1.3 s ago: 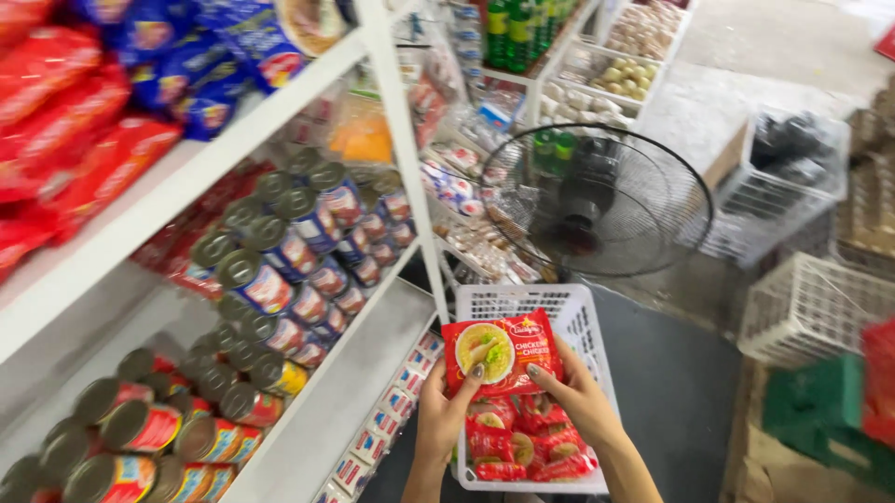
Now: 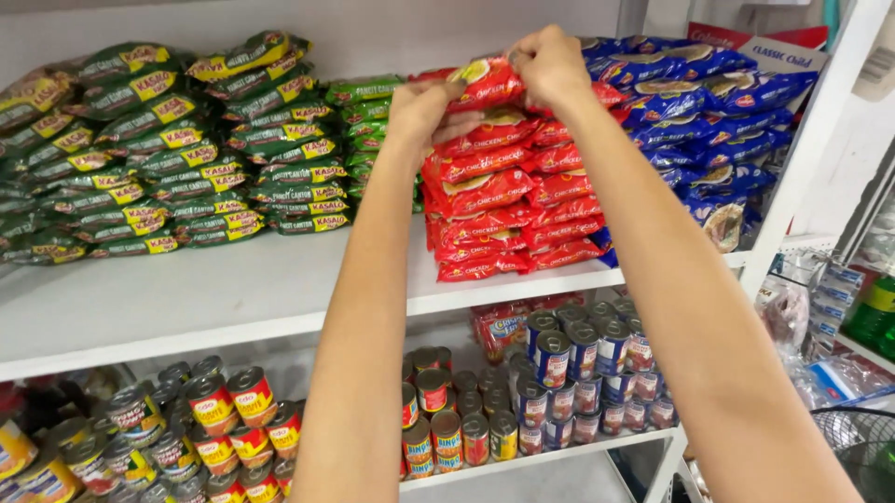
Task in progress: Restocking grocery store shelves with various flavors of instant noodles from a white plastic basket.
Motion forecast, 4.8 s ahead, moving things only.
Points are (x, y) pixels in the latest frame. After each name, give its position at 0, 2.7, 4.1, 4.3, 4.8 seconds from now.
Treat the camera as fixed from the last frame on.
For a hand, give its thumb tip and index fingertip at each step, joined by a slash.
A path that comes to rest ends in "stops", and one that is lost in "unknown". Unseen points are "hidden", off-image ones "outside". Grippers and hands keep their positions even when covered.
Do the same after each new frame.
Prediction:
left hand: (459, 82)/(465, 85) (483, 136)/(428, 102) outside outside outside

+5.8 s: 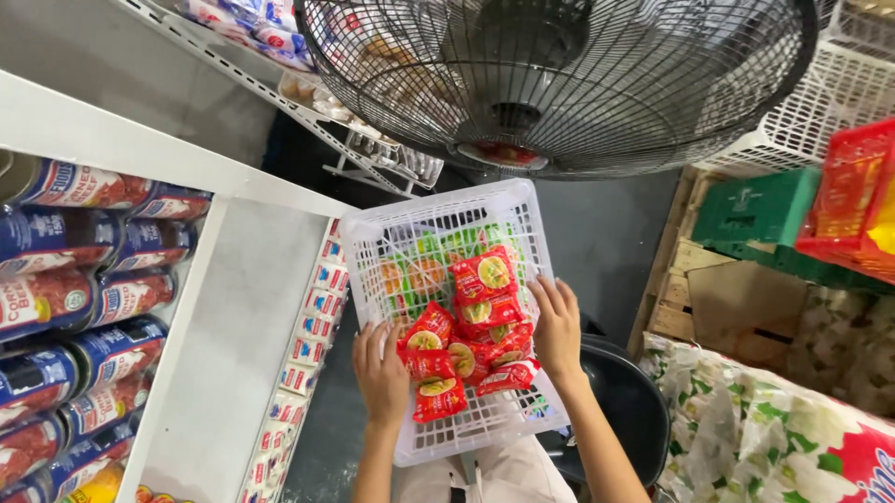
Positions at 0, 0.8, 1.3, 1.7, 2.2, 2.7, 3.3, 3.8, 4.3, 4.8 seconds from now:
white plastic basket of red noodle packets: (456, 321) (421, 387) (306, 463) (282, 475) (272, 454) (264, 452) (309, 423) stops
green pancit canton packet: hidden hidden (462, 344) (462, 344) (462, 344) (462, 344) (462, 344) (486, 332) (502, 335) (517, 339)
left hand: (395, 346)/(399, 321) (335, 447)/(307, 413) outside outside outside outside (427, 420)/(418, 393) (472, 333)/(457, 304) (509, 332)/(498, 307) (501, 349)/(493, 338)
right hand: (547, 312)/(531, 280) (510, 384)/(485, 362) (322, 435)/(291, 435) (263, 475)/(242, 469) outside outside (447, 393)/(441, 377) (489, 344)/(501, 317) (516, 337)/(528, 320) (547, 328)/(543, 320)

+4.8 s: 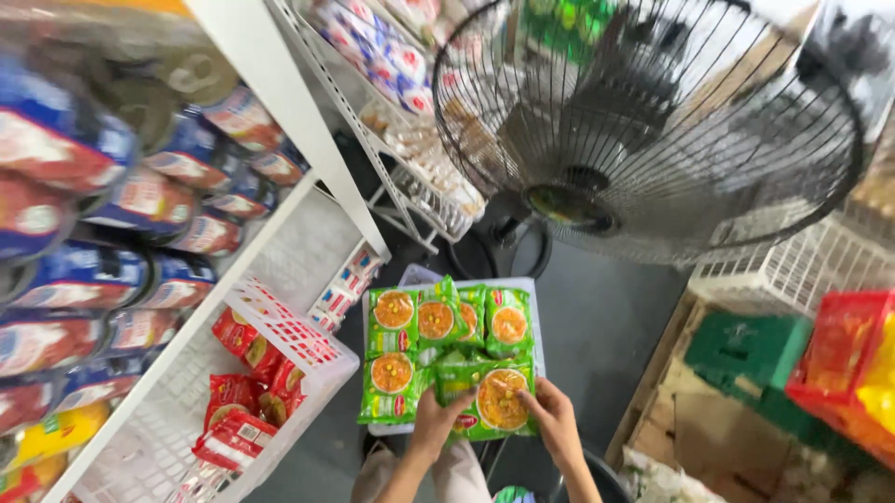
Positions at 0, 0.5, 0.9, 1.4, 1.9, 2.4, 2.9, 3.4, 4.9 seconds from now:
green pancit canton packet: (485, 397) (446, 363) (397, 405) outside hidden outside hidden outside hidden
left hand: (475, 394)/(469, 382) (369, 376)/(383, 383) outside unknown
right hand: (525, 388)/(522, 380) (496, 384)/(495, 374) (436, 485)/(452, 438) unknown

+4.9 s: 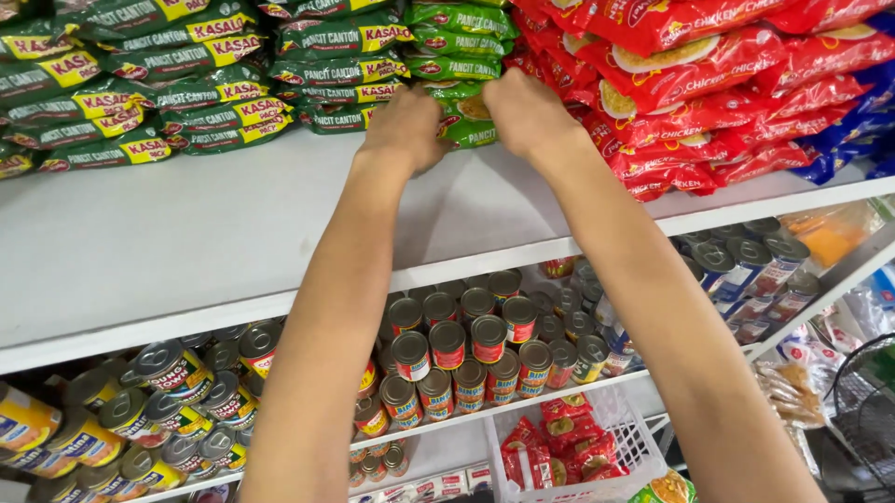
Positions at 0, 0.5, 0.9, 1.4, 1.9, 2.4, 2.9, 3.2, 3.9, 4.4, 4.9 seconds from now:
green pancit canton packet: outside outside outside outside outside outside outside outside outside outside (496, 223)
left hand: (454, 148)/(440, 116) (671, 407)/(686, 397) outside outside/(618, 488) outside outside (775, 489)/(772, 481) (705, 457)/(712, 450) (510, 483)/(516, 471) (393, 501)/(412, 482) (400, 292)/(380, 216)
right hand: (511, 112)/(498, 105) (775, 402)/(780, 370) outside outside outside outside outside outside outside outside/(606, 483) (643, 254)/(628, 187)

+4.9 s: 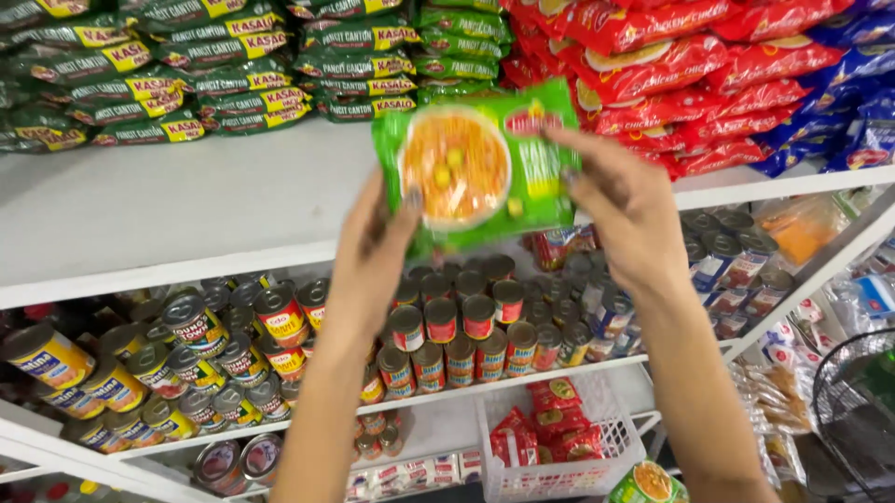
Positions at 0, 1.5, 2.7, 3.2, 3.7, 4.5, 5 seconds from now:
green pancit canton packet: (478, 168) (452, 107) (455, 113) (452, 101) (451, 110) (471, 87) hidden
left hand: (415, 202)/(403, 160) (425, 109)/(426, 112) (413, 132)/(406, 126) (426, 82)/(412, 79) (439, 102)/(424, 97) (467, 74)/(454, 56) (704, 379)/(714, 368)
right hand: (565, 180)/(554, 137) (493, 92)/(495, 90) (466, 149)/(454, 90) (486, 114)/(452, 85) (486, 119)/(453, 87) (499, 130)/(482, 68) (737, 409)/(735, 387)

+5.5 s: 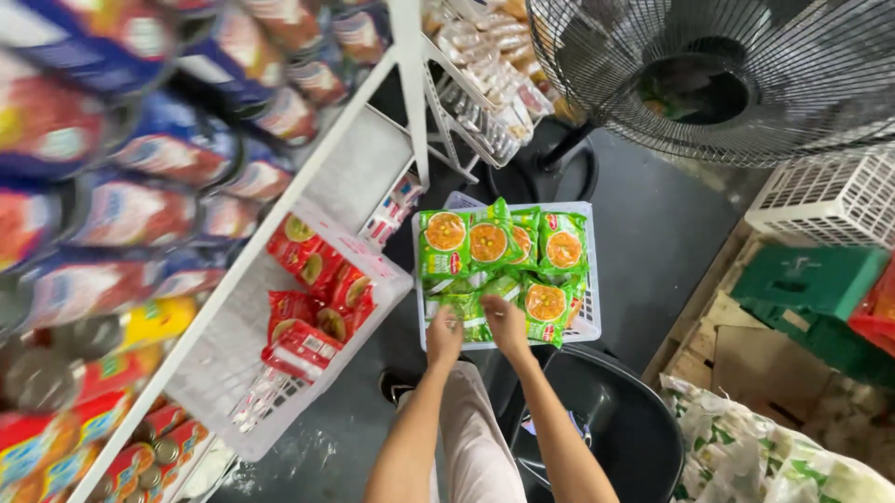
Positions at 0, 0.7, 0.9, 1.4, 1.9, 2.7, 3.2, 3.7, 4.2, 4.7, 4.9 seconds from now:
green pancit canton packet: (445, 242) (476, 265) (472, 295) (511, 347) (394, 368) outside hidden outside hidden hidden hidden
left hand: (464, 319)/(453, 303) (483, 298)/(482, 299) (484, 332)/(478, 336) (457, 302)/(470, 309) (262, 400)/(299, 363) unknown
right hand: (489, 304)/(484, 292) (486, 287)/(488, 291) (492, 300)/(492, 298) (547, 344)/(543, 323) (474, 362)/(474, 350) unknown

